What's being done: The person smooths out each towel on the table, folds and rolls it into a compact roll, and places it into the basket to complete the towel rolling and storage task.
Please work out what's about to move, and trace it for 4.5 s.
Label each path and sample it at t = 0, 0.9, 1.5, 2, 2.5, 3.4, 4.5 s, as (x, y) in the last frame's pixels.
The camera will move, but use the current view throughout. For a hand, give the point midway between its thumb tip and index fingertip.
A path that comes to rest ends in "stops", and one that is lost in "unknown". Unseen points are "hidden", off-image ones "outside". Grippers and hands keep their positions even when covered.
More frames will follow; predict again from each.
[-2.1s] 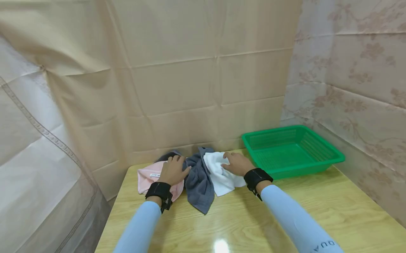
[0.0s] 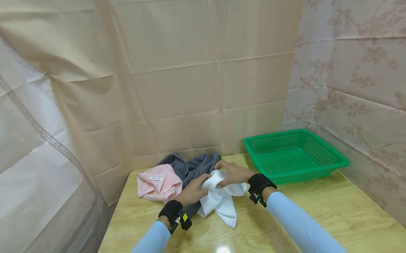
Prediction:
white towel: (220, 197) (220, 211) (220, 211) (221, 211) (222, 225) (225, 221) (224, 220)
left hand: (211, 184) (202, 187) (220, 220) (213, 222) (192, 228) (212, 238) (209, 229)
right hand: (217, 179) (230, 192) (234, 207) (243, 213) unknown

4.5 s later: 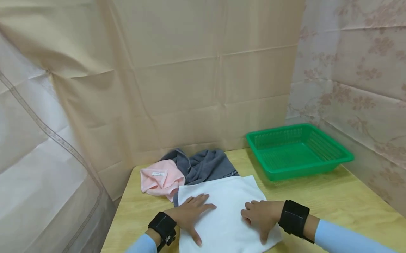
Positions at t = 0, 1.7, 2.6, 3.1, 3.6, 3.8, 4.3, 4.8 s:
white towel: (226, 215) (226, 215) (223, 213) (224, 213) (224, 216) (225, 219) (228, 228) (228, 232)
left hand: (210, 223) (207, 214) (187, 186) (185, 186) (181, 188) (183, 196) (181, 224) (189, 236)

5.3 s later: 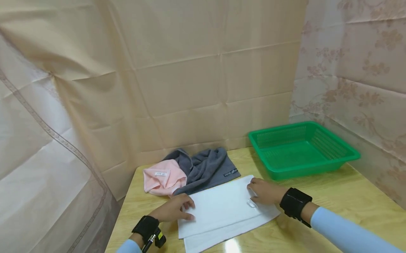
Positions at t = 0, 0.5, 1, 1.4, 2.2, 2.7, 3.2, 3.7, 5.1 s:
white towel: (225, 212) (222, 211) (223, 211) (225, 210) (227, 212) (229, 215) (225, 214) (242, 220) (238, 217)
left hand: (195, 215) (188, 233) (183, 225) (187, 232) (188, 221) (200, 239) (214, 222) (227, 221) (210, 188)
right hand: (251, 196) (259, 210) (262, 208) (261, 203) (262, 196) (264, 204) (250, 188) (240, 184) (238, 182)

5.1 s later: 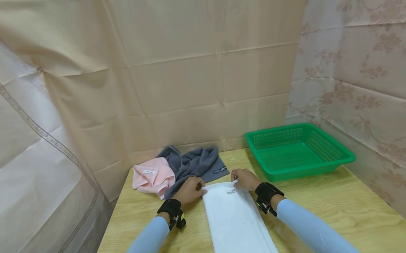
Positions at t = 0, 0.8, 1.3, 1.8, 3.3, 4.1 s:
white towel: (235, 219) (231, 218) (231, 221) (226, 219) (224, 216) (224, 220)
left hand: (206, 189) (207, 187) (205, 193) (201, 192) (202, 193) (202, 197)
right hand: (235, 184) (237, 183) (240, 186) (234, 188) (230, 189) (235, 194)

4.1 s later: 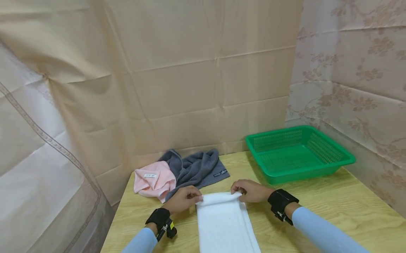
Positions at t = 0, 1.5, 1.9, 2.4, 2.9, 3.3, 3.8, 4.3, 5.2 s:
white towel: (225, 222) (221, 219) (220, 218) (220, 222) (220, 222) (221, 223) (221, 224) (221, 221) (218, 216)
right hand: (236, 196) (231, 192) (230, 190) (234, 197) (232, 199) (231, 196) (230, 198) (231, 201) (228, 195)

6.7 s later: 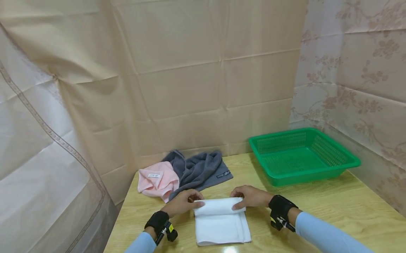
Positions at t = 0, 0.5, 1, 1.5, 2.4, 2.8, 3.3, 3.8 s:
white towel: (221, 220) (222, 218) (221, 210) (221, 209) (221, 212) (222, 216) (222, 215) (220, 212)

